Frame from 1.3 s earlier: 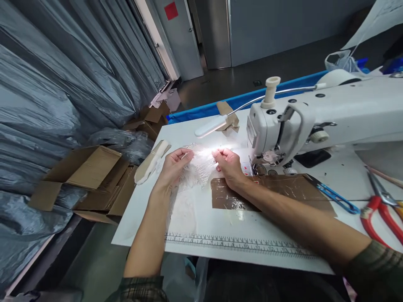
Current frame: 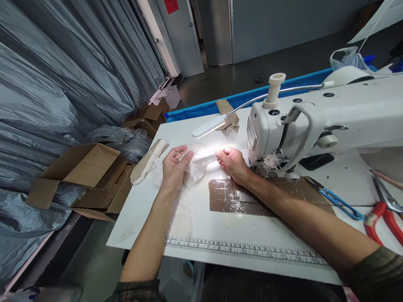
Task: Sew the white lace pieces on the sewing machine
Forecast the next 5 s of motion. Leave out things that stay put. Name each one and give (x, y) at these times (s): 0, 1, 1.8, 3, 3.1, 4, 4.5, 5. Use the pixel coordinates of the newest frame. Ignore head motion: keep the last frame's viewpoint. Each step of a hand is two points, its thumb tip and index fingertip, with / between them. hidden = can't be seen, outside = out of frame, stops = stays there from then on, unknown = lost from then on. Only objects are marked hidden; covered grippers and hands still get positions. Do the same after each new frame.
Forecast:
white lace piece: (200, 164) (204, 164) (207, 161) (207, 154) (207, 154) (199, 169) (248, 234) (261, 236)
left hand: (195, 154)/(187, 150) (197, 156)/(188, 150) (190, 157)/(192, 154) (192, 155)/(189, 152) (191, 156)/(189, 153) (197, 157)/(185, 146) (252, 232)/(257, 202) (271, 237)/(272, 206)
right hand: (213, 151)/(219, 159) (219, 151)/(222, 155) (219, 154)/(224, 149) (225, 157)/(220, 149) (225, 158)/(221, 149) (214, 169)/(210, 168) (267, 220)/(258, 214) (277, 238)/(273, 232)

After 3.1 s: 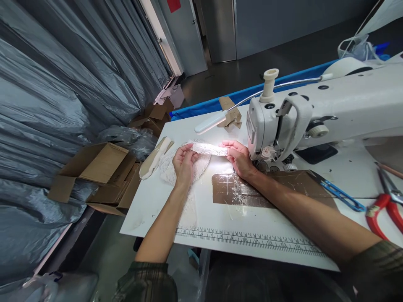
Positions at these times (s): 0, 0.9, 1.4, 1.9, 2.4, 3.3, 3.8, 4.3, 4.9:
white lace piece: (209, 149) (200, 163) (246, 221) (259, 224) (257, 221) (249, 229) (249, 230) (250, 226) (255, 224)
left hand: (194, 151)/(192, 148) (198, 152)/(187, 141) (250, 218)/(255, 192) (268, 223)/(270, 196) (267, 232)/(269, 205) (258, 229)/(255, 207) (256, 225)/(255, 202) (255, 219)/(255, 218) (267, 230)/(262, 222)
right hand: (226, 153)/(222, 144) (215, 163)/(211, 163) (264, 209)/(256, 203) (274, 224)/(270, 220) (275, 219)/(279, 221) (265, 216)/(270, 221) (255, 223)/(257, 228) (259, 211)/(266, 215) (263, 203)/(267, 207)

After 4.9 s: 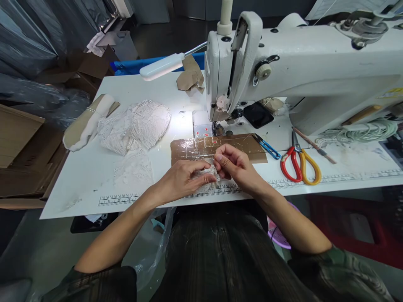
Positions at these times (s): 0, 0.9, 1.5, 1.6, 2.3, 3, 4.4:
white lace piece: (207, 177) (200, 179) (148, 145) (163, 144) (206, 165) (202, 152) (205, 150)
left hand: (216, 180)/(214, 176) (199, 171)/(195, 176) (151, 120)/(150, 124) (170, 129)/(171, 130) (210, 146)/(207, 145) (205, 139)/(203, 134) (209, 173)/(210, 171)
right hand: (214, 156)/(218, 161) (215, 178)/(217, 180) (272, 142)/(270, 149) (267, 145)/(265, 152) (230, 159)/(229, 156) (221, 147)/(220, 152) (241, 160)/(236, 162)

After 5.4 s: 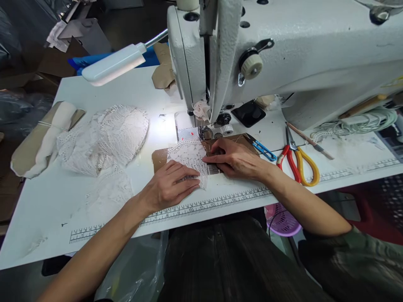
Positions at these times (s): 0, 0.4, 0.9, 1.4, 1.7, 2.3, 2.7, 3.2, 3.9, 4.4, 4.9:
white lace piece: (189, 158) (192, 161) (194, 166) (194, 166) (194, 165) (193, 163) (195, 161) (194, 160) (192, 155) (193, 153) (198, 152)
left hand: (197, 186)/(200, 184) (196, 172)/(197, 166) (202, 162)/(200, 149) (200, 158)/(197, 147) (199, 158)/(198, 144) (196, 156)/(201, 145) (197, 153)/(202, 143) (196, 153)/(202, 142) (197, 155)/(201, 151) (198, 151)/(201, 143) (199, 146)/(200, 139)
right hand: (215, 163)/(203, 163) (213, 164)/(202, 162) (213, 164)/(201, 162) (212, 163)/(199, 163) (213, 161)/(200, 162) (212, 160)/(199, 159) (212, 159)/(200, 157) (212, 159)/(200, 157) (214, 160)/(200, 157) (213, 155)/(197, 150) (213, 151)/(202, 145)

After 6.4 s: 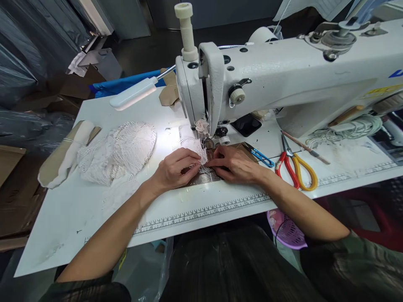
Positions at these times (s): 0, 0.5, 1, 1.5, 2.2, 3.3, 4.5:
white lace piece: (197, 155) (196, 154) (193, 153) (188, 149) (183, 143) (180, 137) (165, 153)
left hand: (199, 166)/(200, 167) (204, 172)/(203, 172) (205, 175)/(205, 173) (202, 173)/(204, 168) (204, 172)/(204, 158) (205, 170)/(202, 148) (171, 125)/(179, 120)
right hand: (215, 169)/(205, 168) (217, 165)/(203, 161) (217, 167)/(204, 166) (214, 163)/(204, 159) (214, 161)/(203, 154) (218, 145)/(218, 147) (218, 154)/(214, 149)

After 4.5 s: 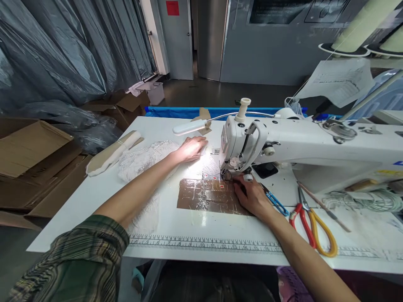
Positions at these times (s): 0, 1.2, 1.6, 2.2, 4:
sheer white fabric piece: (205, 149) (197, 155) (192, 158) (188, 148) (193, 143)
left hand: (200, 150)/(207, 148) (195, 168)/(193, 176) (180, 161)/(189, 162) (179, 141)/(178, 143) (181, 138)/(177, 132)
right hand: (236, 186)/(232, 180) (199, 171)/(197, 155) (194, 163)/(197, 157) (196, 152)/(195, 149) unknown

